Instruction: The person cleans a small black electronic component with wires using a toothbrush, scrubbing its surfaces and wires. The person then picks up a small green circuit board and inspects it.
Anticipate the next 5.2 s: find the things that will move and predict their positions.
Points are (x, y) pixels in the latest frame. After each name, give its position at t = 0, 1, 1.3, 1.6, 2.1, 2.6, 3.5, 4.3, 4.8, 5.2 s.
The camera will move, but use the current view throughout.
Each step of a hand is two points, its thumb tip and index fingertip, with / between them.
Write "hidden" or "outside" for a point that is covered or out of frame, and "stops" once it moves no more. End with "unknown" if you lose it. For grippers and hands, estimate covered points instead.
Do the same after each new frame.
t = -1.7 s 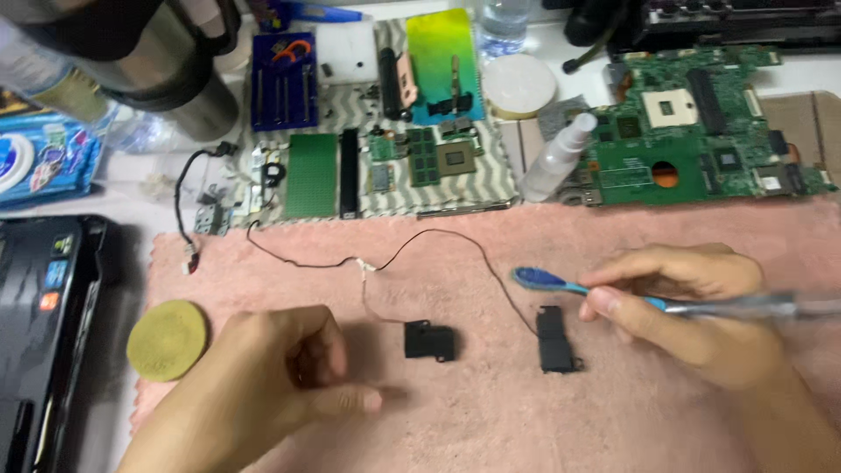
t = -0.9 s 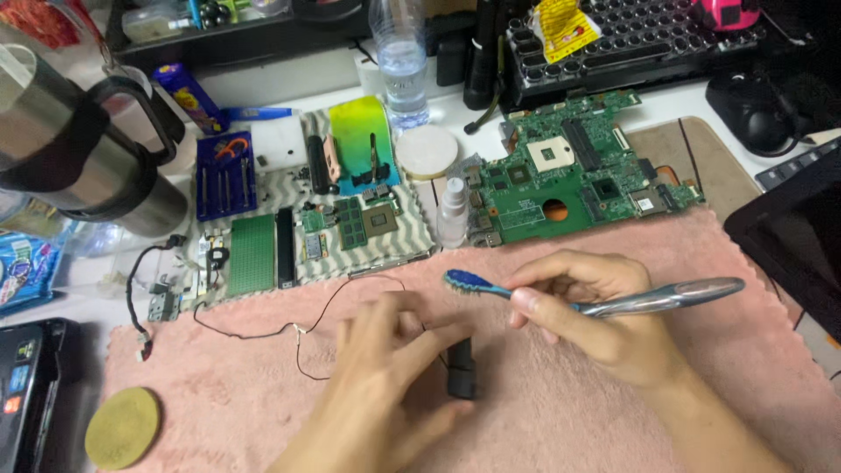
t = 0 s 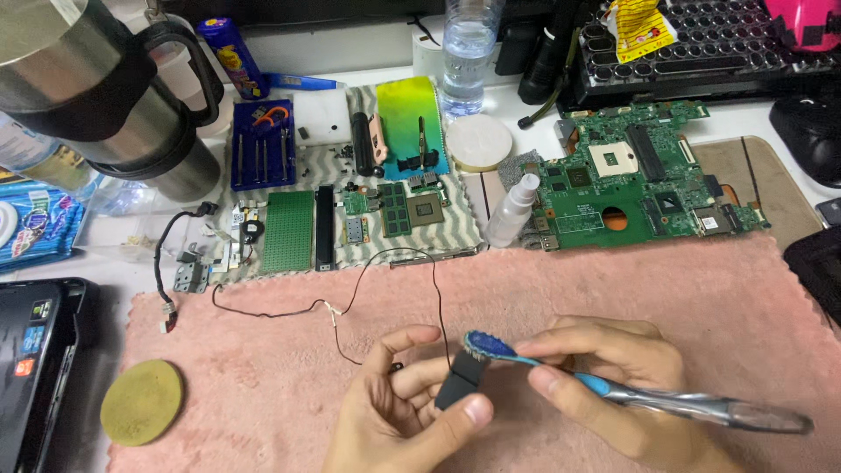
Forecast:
blue and silver toothbrush: (618, 392) (622, 417) (616, 431) (619, 427) (619, 422) (619, 409) (628, 431) (651, 409) (629, 432) (602, 434)
black speaker assembly with wires: (463, 377) (468, 390) (467, 396) (466, 393) (464, 386) (456, 378) (468, 400) (479, 391) (487, 400) (487, 394)
left hand: (479, 409)/(440, 336) (459, 435)/(477, 333) (462, 437)/(478, 334) (463, 431)/(480, 340) (459, 423)/(475, 336) (450, 407)/(467, 325) (466, 441)/(475, 338) (470, 435)/(488, 335) (485, 445)/(495, 345) (493, 434)/(477, 347)
right hand: (535, 376)/(518, 352) (537, 384)/(525, 362) (522, 399)/(516, 387) (527, 394)/(515, 375) (523, 388)/(513, 368) (529, 374)/(516, 357) (532, 404)/(515, 389) (567, 358)/(560, 330) (541, 385)/(528, 361) (530, 384)/(524, 353)

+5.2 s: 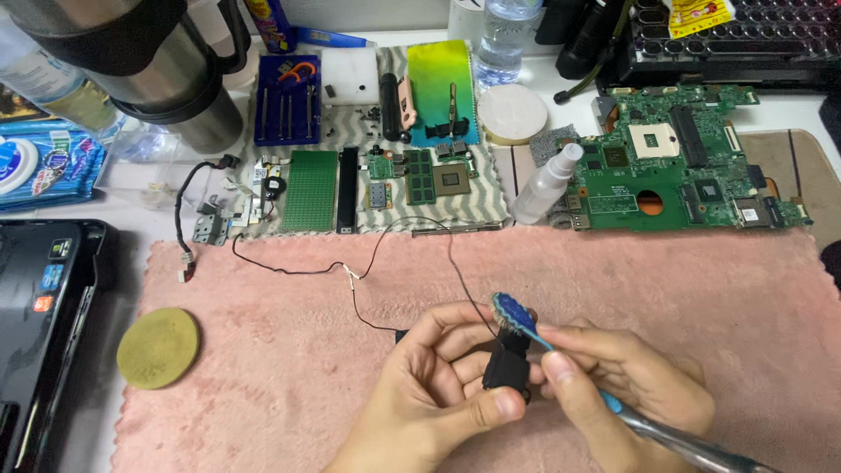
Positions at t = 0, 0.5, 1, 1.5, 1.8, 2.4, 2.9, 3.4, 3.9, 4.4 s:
blue and silver toothbrush: (623, 413) (613, 417) (652, 409) (606, 413) (608, 412) (600, 414) (619, 395) (616, 413) (616, 412) (598, 401)
black speaker assembly with wires: (507, 364) (501, 355) (494, 345) (487, 363) (490, 369) (482, 362) (485, 363) (485, 349) (467, 331) (473, 313)
left hand: (514, 402)/(499, 317) (506, 398)/(478, 324) (506, 396)/(470, 315) (522, 396)/(485, 315) (527, 404)/(478, 311) (512, 402)/(480, 317) (508, 411)/(494, 313) (505, 406)/(490, 304) (494, 398)/(464, 286) (466, 351)/(461, 291)
right hand: (550, 358)/(547, 328) (539, 365)/(535, 344) (576, 365)/(558, 354) (526, 368)/(514, 348) (534, 371)/(523, 357) (521, 372)/(508, 359) (532, 363)/(515, 344) (526, 392)/(509, 381) (537, 385)/(520, 354) (529, 373)/(518, 339)

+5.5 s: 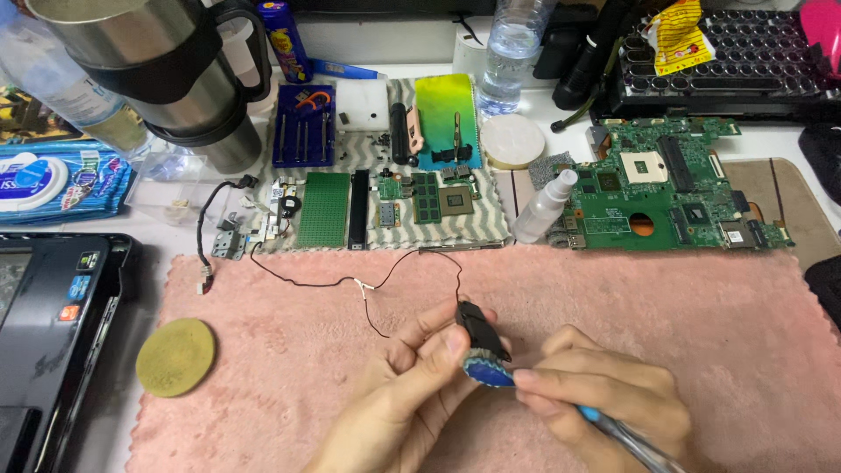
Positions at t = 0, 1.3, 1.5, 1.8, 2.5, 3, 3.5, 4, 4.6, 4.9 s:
blue and silver toothbrush: (598, 419) (642, 412) (635, 410) (634, 412) (620, 409) (628, 409) (633, 417) (621, 418) (637, 425) (637, 417)
black speaker assembly with wires: (481, 332) (485, 334) (479, 333) (471, 336) (494, 347) (500, 350) (499, 348) (502, 344) (516, 378) (518, 371)
left hand: (462, 338)/(482, 310) (470, 345)/(494, 307) (464, 344)/(480, 305) (459, 345)/(449, 314) (475, 359)/(494, 319) (482, 360)/(509, 333) (480, 364)/(512, 338) (484, 365)/(479, 297) (499, 380)/(517, 323) (515, 391)/(528, 330)
right hand: (525, 398)/(521, 375) (577, 392)/(562, 359) (555, 384)/(553, 358) (554, 377)/(553, 360) (554, 383)/(534, 354) (558, 383)/(540, 355) (559, 393)/(542, 365) (546, 380)/(535, 350) (552, 376)/(549, 369) (554, 374)/(550, 348)

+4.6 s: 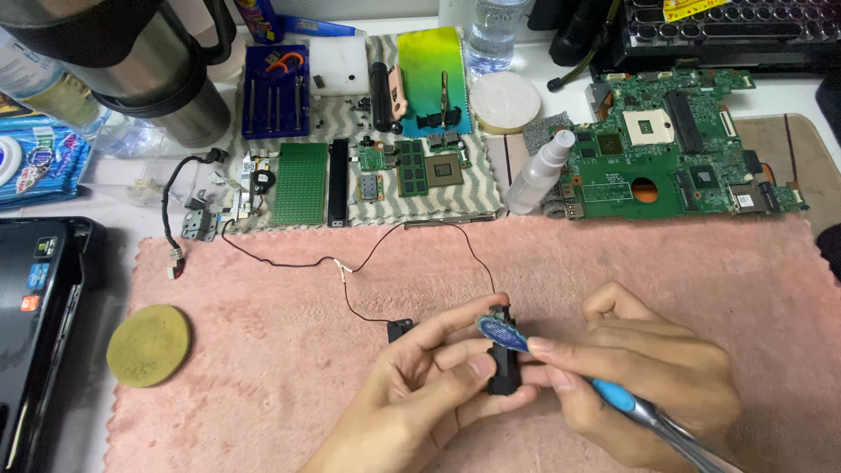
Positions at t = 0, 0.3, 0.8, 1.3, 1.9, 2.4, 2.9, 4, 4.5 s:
blue and silver toothbrush: (631, 406) (631, 398) (634, 387) (642, 385) (617, 403) (585, 394) (587, 397) (622, 406) (624, 394)
black speaker assembly with wires: (503, 357) (503, 352) (500, 353) (480, 327) (474, 314) (466, 299) (469, 317) (460, 311) (476, 329)
left hand: (484, 361)/(505, 299) (499, 374)/(516, 307) (479, 357)/(521, 309) (472, 344)/(486, 287) (492, 371)/(472, 274) (467, 343)/(470, 277) (442, 319)/(462, 281) (438, 320)/(459, 272) (454, 329)/(477, 275)
right hand: (541, 355)/(537, 348) (543, 353)/(538, 326) (552, 351)/(542, 321) (555, 346)/(544, 317) (527, 365)/(515, 345) (508, 359)/(496, 331) (508, 355)/(502, 335) (535, 363)/(525, 362) (539, 357)/(521, 328)

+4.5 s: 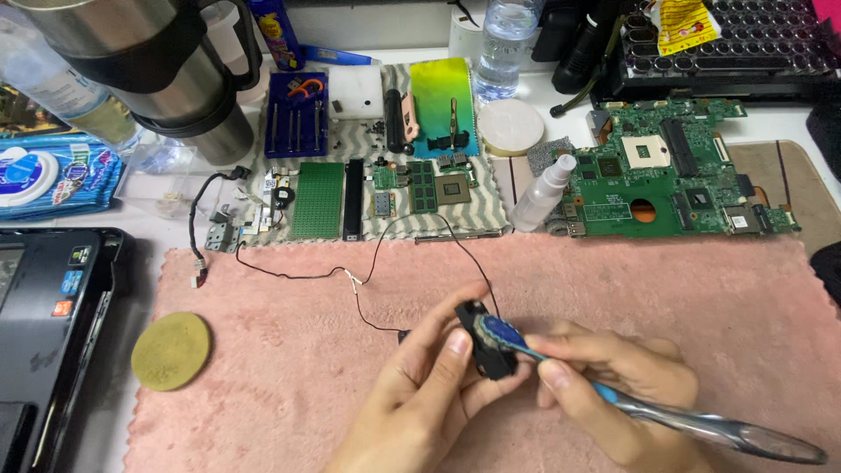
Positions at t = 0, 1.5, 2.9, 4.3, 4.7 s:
blue and silver toothbrush: (628, 403) (617, 413) (608, 356) (588, 370) (599, 390)
black speaker assembly with wires: (486, 340) (471, 344) (401, 362) (455, 397) (440, 437)
left hand: (465, 340)/(487, 289) (462, 354)/(433, 338) (414, 364)/(394, 325) (486, 418)/(453, 314) (422, 432)/(420, 421)
right hand: (547, 367)/(529, 339) (541, 382)/(530, 352) (553, 323)/(540, 300) (528, 344)/(494, 322) (533, 377)/(503, 340)

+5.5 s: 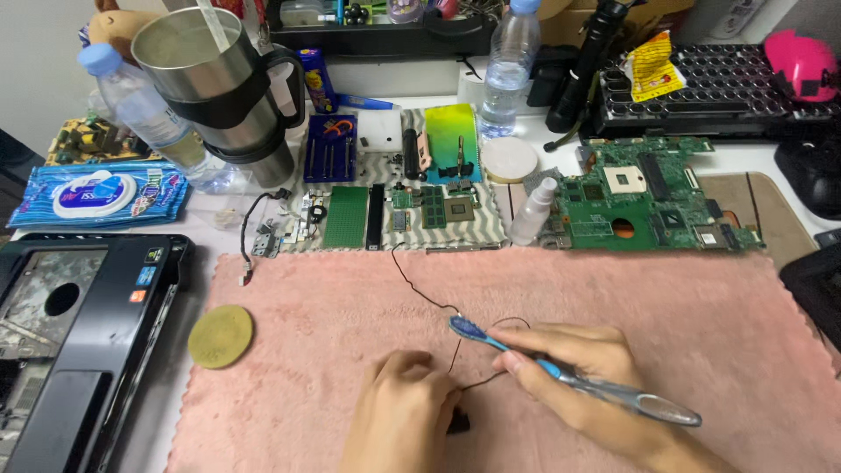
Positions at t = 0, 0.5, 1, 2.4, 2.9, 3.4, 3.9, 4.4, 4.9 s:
blue and silver toothbrush: (565, 376) outside outside (567, 459) (563, 460) (569, 464) (580, 466) outside outside
black speaker assembly with wires: (457, 420) (468, 429) (447, 460) outside outside outside outside outside outside
left hand: (453, 401)/(443, 406) (459, 408)/(451, 411) (449, 423)/(429, 362) (423, 458)/(443, 356) outside/(452, 371) outside/(480, 403) (430, 413)/(443, 405) (424, 414)/(444, 405) (404, 388)/(426, 391)
right hand: (509, 358)/(489, 331) (531, 442)/(527, 423) (494, 463)/(483, 447) (507, 418)/(490, 404) (505, 417)/(495, 397) (505, 427)/(496, 410) (520, 416)/(513, 405) (531, 432)/(522, 409) (519, 438)/(515, 422)

